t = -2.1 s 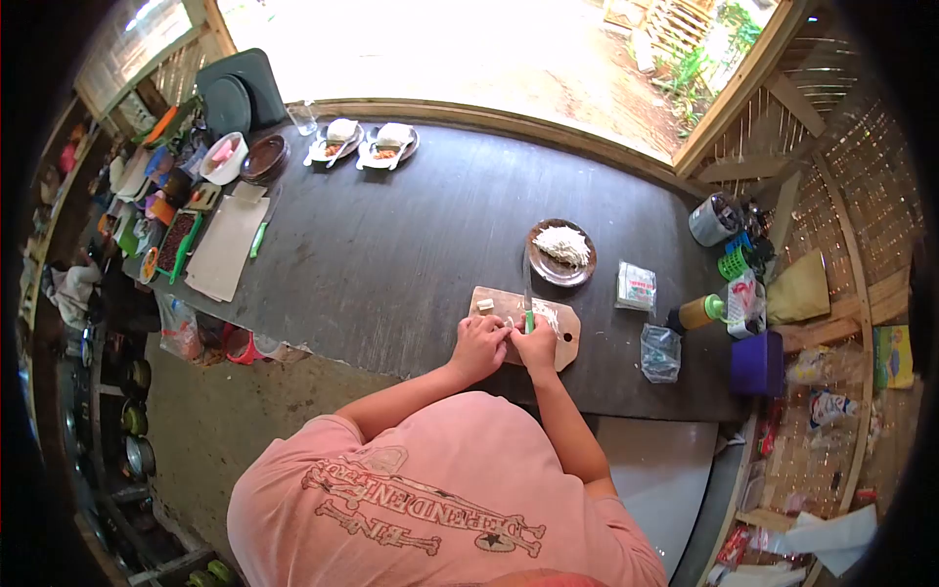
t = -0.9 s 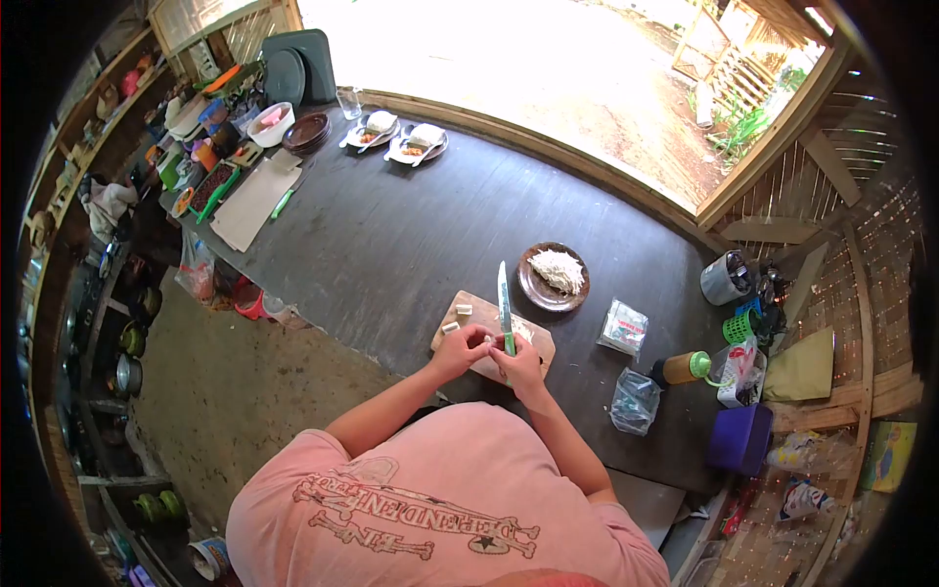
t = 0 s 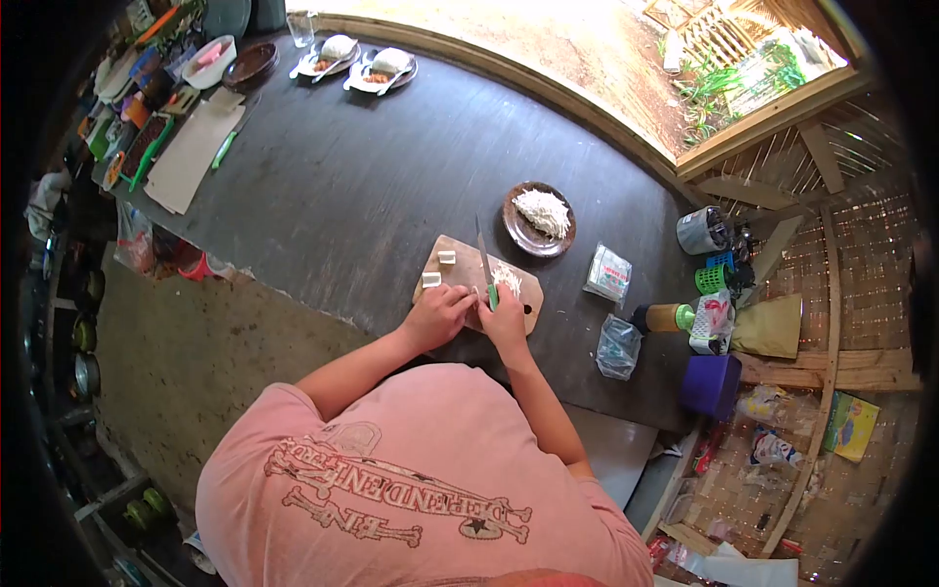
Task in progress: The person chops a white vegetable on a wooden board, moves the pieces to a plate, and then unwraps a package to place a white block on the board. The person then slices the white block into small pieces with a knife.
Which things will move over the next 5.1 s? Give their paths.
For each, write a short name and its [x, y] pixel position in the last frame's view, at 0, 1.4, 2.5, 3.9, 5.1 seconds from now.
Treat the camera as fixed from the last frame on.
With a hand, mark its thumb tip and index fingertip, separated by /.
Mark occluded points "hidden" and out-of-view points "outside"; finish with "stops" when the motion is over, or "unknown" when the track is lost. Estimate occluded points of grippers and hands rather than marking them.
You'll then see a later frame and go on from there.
green-handled knife: [487, 270] [497, 320] [498, 320] [512, 318] [510, 311]
right hand: [477, 297]/[488, 289] [506, 354]/[511, 334] [513, 354]/[516, 334] [523, 350]/[527, 332] [519, 341]/[522, 325]

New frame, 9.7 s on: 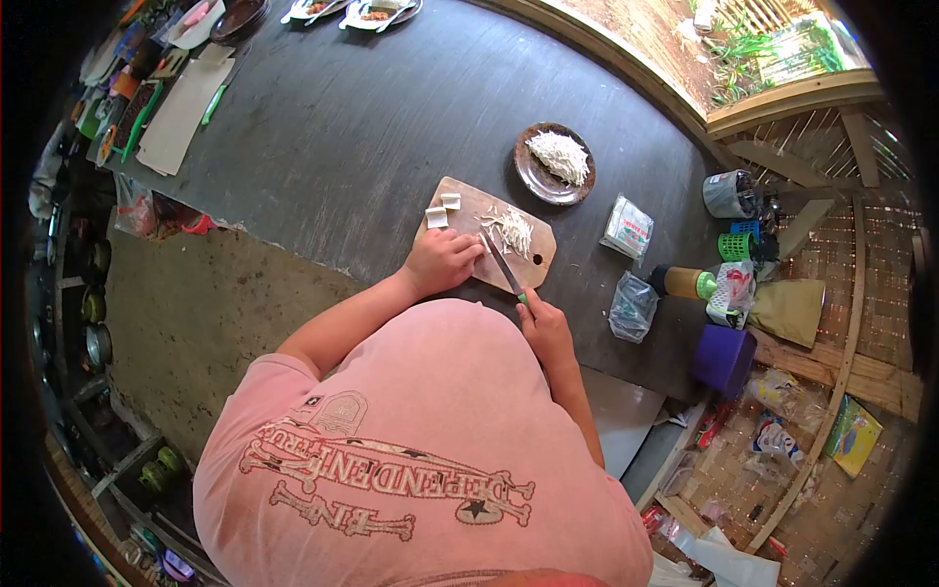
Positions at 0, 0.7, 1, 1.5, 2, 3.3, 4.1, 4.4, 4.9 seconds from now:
green-handled knife: [506, 270] [501, 265] [490, 248] [526, 266] [507, 273] [506, 269] [505, 271] [504, 267] [511, 268]
right hand: [519, 303]/[522, 285] [515, 298]/[520, 279] [501, 278]/[506, 260] [531, 298]/[536, 283] [520, 307]/[524, 288] stops

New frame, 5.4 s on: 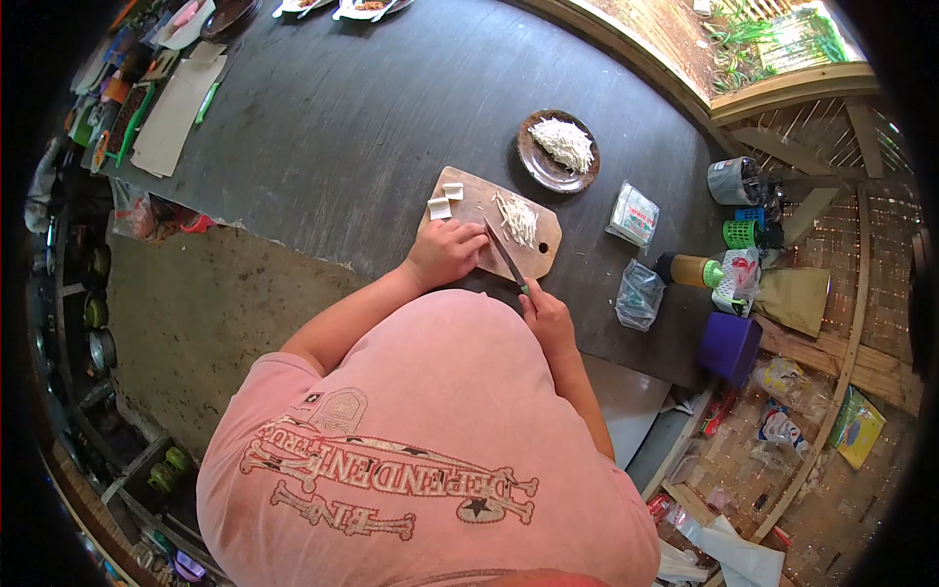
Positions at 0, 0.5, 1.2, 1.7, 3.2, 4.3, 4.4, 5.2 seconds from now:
right hand: [521, 294]/[525, 275] [518, 288]/[522, 268] [520, 294]/[525, 273] [520, 294]/[525, 274] [521, 296]/[528, 276] [520, 297]/[526, 276] [519, 294]/[525, 274] [522, 304]/[530, 298]

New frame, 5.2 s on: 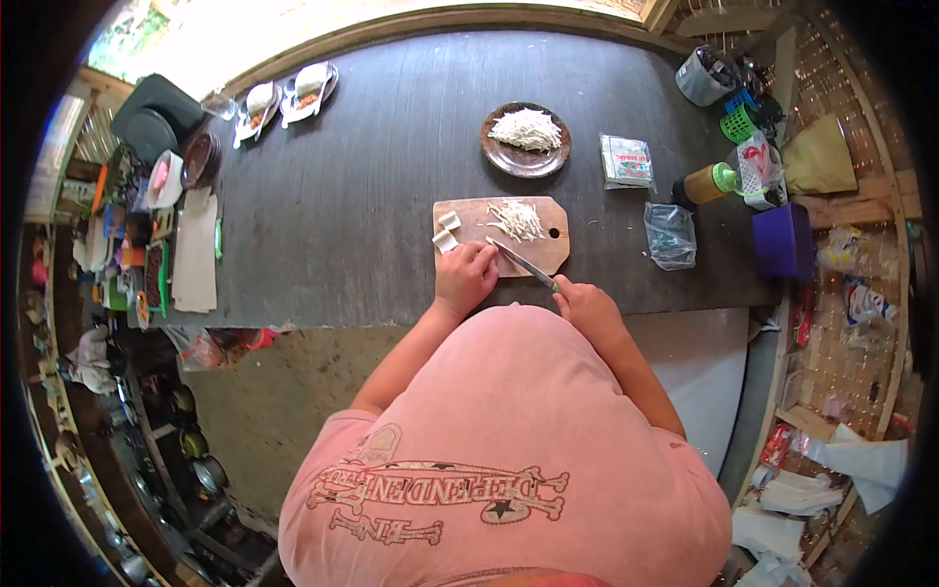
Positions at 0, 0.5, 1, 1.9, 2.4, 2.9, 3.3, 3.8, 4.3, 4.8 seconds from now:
green-handled knife: [531, 269] [530, 260] [538, 256] [513, 239] [512, 238] [515, 239] [528, 246] [526, 253] [537, 225] [534, 229]
left hand: [491, 259]/[492, 247] [486, 252]/[486, 238] [485, 253]/[487, 240] [481, 252]/[485, 239] [481, 252]/[485, 238] [479, 251]/[483, 238] [479, 251]/[479, 244] [438, 230]/[433, 225] [444, 219]/[438, 216] [455, 231]/[449, 231]
right hand: [555, 294]/[560, 284] [555, 280]/[559, 269] [562, 278]/[566, 269] [546, 258]/[535, 241] [547, 255]/[537, 242] [547, 257]/[538, 242] [559, 257]/[550, 247] [555, 270]/[546, 253] [564, 245]/[557, 227] [562, 248]/[555, 230]

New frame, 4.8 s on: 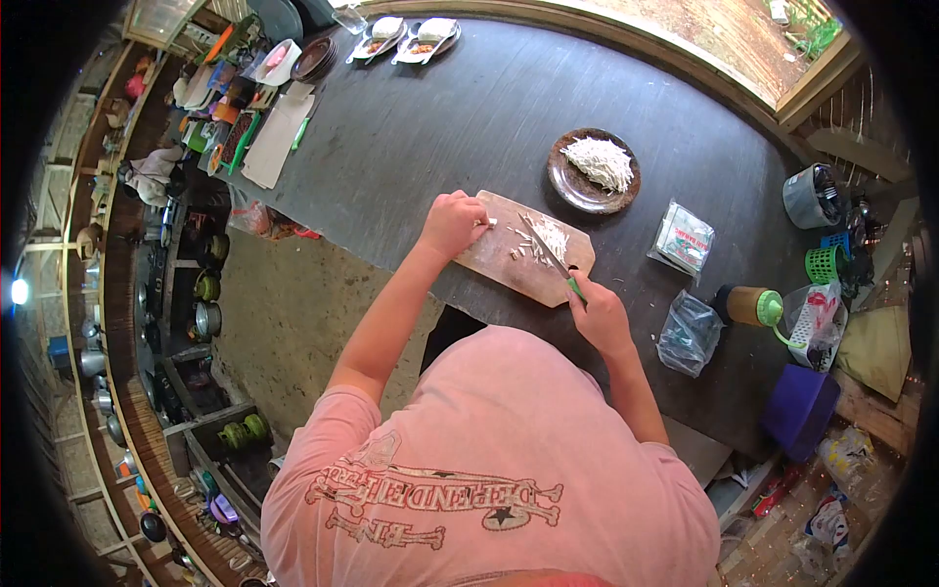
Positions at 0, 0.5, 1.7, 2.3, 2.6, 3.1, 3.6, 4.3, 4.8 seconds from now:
green-handled knife: [553, 257] [538, 282] [536, 277] [553, 264] [546, 266] [547, 267] [540, 268] [544, 266] [534, 270]
white vegetable piece: [490, 223] [490, 225] [495, 248] [497, 253] [497, 245] [503, 247] [499, 251] [498, 234] [495, 238]
left hand: [486, 224]/[481, 221] [488, 225]/[486, 219] [491, 259]/[495, 250] [498, 251]/[488, 247] [503, 247]/[498, 240] [506, 252]/[500, 243] [499, 253]/[494, 249] [500, 237]/[497, 230] [496, 248]/[496, 243]
right hand: [570, 288]/[572, 269] [557, 307]/[560, 293] [553, 305]/[556, 287] [569, 294]/[570, 274] [564, 296]/[567, 277] [565, 297]/[567, 276] [558, 299]/[562, 280] [561, 298]/[565, 279] [547, 299]/[552, 282]

